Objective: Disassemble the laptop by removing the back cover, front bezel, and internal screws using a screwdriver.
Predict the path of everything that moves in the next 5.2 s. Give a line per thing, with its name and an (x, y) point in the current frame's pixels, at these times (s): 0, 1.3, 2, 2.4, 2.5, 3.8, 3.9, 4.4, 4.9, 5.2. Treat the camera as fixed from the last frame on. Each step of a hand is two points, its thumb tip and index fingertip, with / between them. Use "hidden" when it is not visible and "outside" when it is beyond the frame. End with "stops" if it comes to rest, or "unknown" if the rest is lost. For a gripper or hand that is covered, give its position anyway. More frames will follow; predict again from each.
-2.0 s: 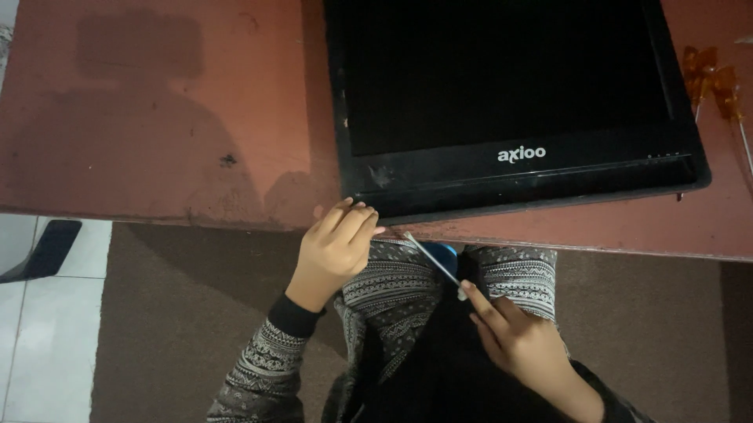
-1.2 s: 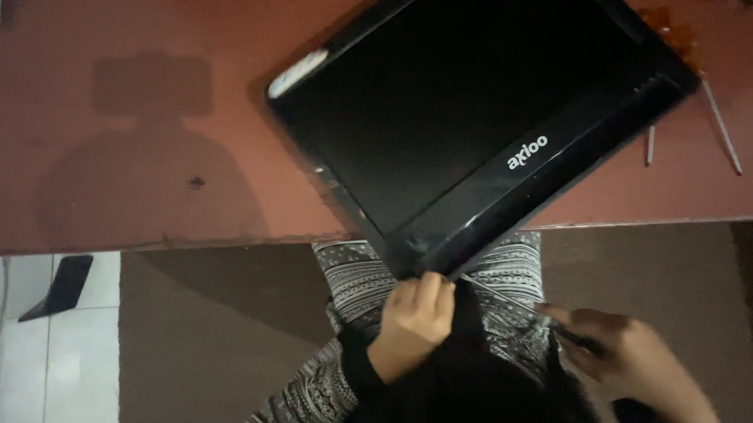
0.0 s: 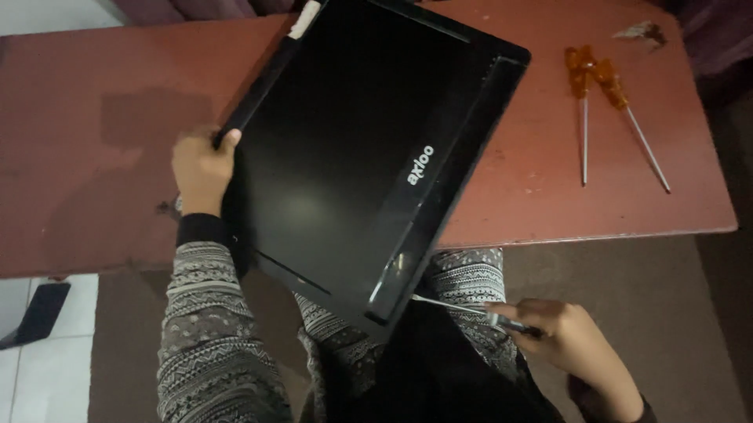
black Axioo front bezel: (359, 147) (368, 136) (367, 135) (373, 139) (371, 139) (356, 122) (337, 112) (355, 117) stops
laptop body with LCD screen: (359, 147) (360, 126) (355, 127) (358, 130) (356, 131) (351, 126) (351, 126) (351, 126) (349, 114) (356, 118)
black-handled flathead screwdriver: (485, 314) (490, 282) (528, 307) (512, 316) (512, 315) (527, 294) (530, 291) (561, 163) (541, 122) (541, 122)
left hand: (234, 133)/(219, 136) (439, 303)/(424, 239) (437, 289)/(431, 265) (438, 288)/(431, 271) (437, 287)/(430, 272) (444, 303)/(417, 261) (445, 304)/(412, 271) (442, 300)/(431, 279) (243, 236)/(205, 253) (285, 206)/(238, 204)
right hand: (517, 332)/(491, 310) (497, 299)/(491, 281) (542, 324)/(534, 310) (533, 335)/(513, 312) (532, 335)/(513, 311) (523, 311)/(533, 290) (525, 306)/(537, 285) (562, 201)/(571, 166) (472, 123)/(477, 114) (471, 100)/(471, 93)

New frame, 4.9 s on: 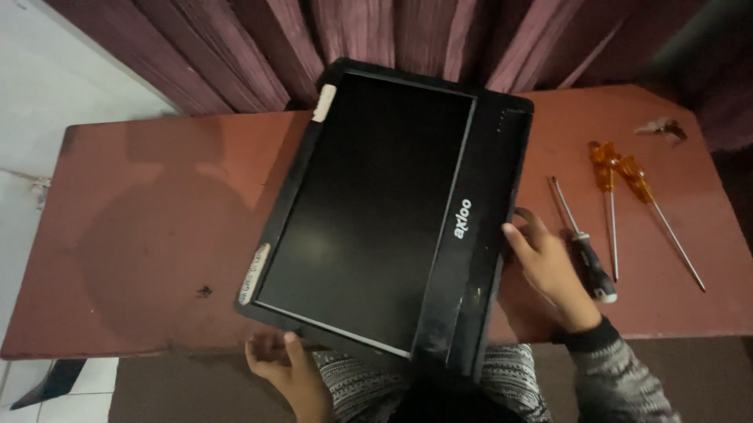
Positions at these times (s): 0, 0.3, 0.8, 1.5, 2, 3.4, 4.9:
black Axioo front bezel: (388, 211) (395, 215) (403, 248) (409, 251) (424, 216) outside outside
laptop body with LCD screen: (388, 214) (394, 216) (403, 248) (409, 251) (413, 217) stops
left hand: (287, 335)/(248, 346) (331, 313)/(283, 302) (258, 281)/(229, 277) (270, 216)/(251, 190) (261, 194)/(242, 168) outside outside
right hand: (507, 227)/(510, 213) (504, 200)/(502, 189) (560, 285)/(581, 272) (563, 315)/(586, 290) (598, 284)/(613, 272) outside outside

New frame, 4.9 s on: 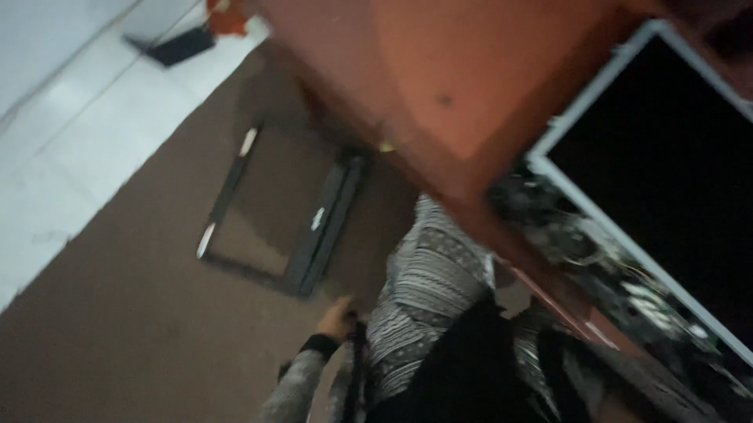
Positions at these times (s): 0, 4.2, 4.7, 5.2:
orange-handled screwdriver: outside outside outside (691, 175)
right hand: outside/(383, 413) outside outside (660, 168)/(622, 163)

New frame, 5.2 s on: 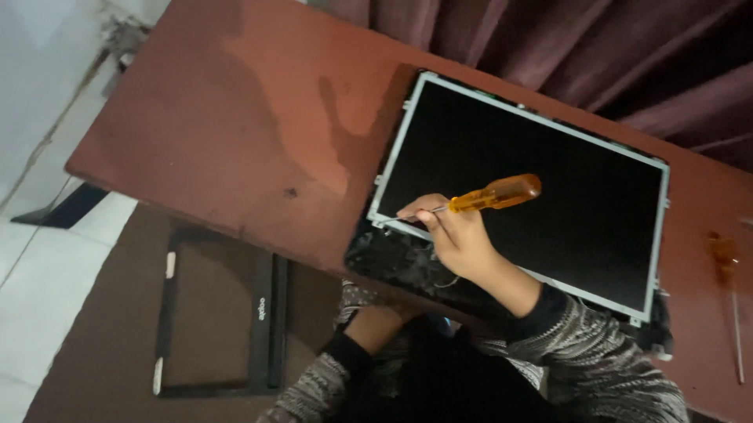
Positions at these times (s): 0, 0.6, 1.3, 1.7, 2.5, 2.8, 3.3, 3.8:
orange-handled screwdriver: (456, 204) (427, 207) (421, 205) (392, 206) (392, 200) (381, 199) (383, 192) (402, 191)
left hand: (403, 322)/(415, 312) (435, 368)/(453, 348) (386, 379)/(401, 369) (397, 229)/(395, 153) (393, 231)/(354, 156) (397, 210)/(391, 171) (387, 218)/(367, 180) (382, 222)/(381, 220)
right hand: (425, 212)/(407, 212) (423, 215)/(390, 223) (394, 211)/(381, 212) (398, 220)/(378, 221) (380, 213)/(384, 221) (383, 225)/(374, 229) (383, 213)/(378, 213) (376, 213)/(379, 213)

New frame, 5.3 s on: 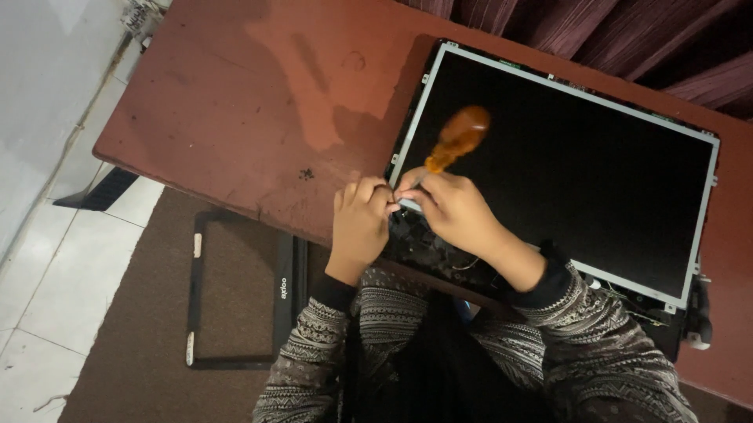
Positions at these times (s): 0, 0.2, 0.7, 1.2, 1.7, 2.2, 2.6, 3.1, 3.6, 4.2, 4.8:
orange-handled screwdriver: (435, 163) (498, 140) (519, 127) (516, 119) (511, 119) (508, 122) (510, 122) (507, 123) stops
left hand: (400, 203)/(389, 203) (401, 204)/(390, 202) (398, 194)/(389, 198) (395, 206)/(385, 204) (396, 208)/(394, 212) (396, 206)/(394, 214) (389, 202)/(389, 202) (389, 207)/(388, 206) (333, 156)/(332, 162) (331, 172)/(326, 166) (320, 214)/(321, 205)
right hand: (399, 190)/(408, 196) (432, 170)/(431, 171) (460, 138)/(459, 139) (460, 137)/(460, 137) (456, 138)/(456, 137) stops

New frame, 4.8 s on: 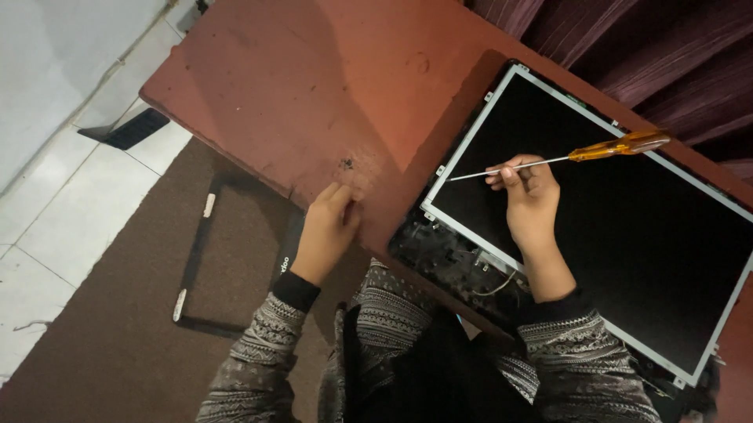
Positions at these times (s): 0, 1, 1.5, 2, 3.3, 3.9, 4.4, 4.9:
left hand: (354, 207)/(358, 199) (365, 193)/(353, 194) (365, 191)/(354, 194) (362, 192)/(356, 191) (358, 225)/(364, 216) (365, 199)/(355, 196) (361, 205)/(355, 203) (348, 198)/(351, 195)

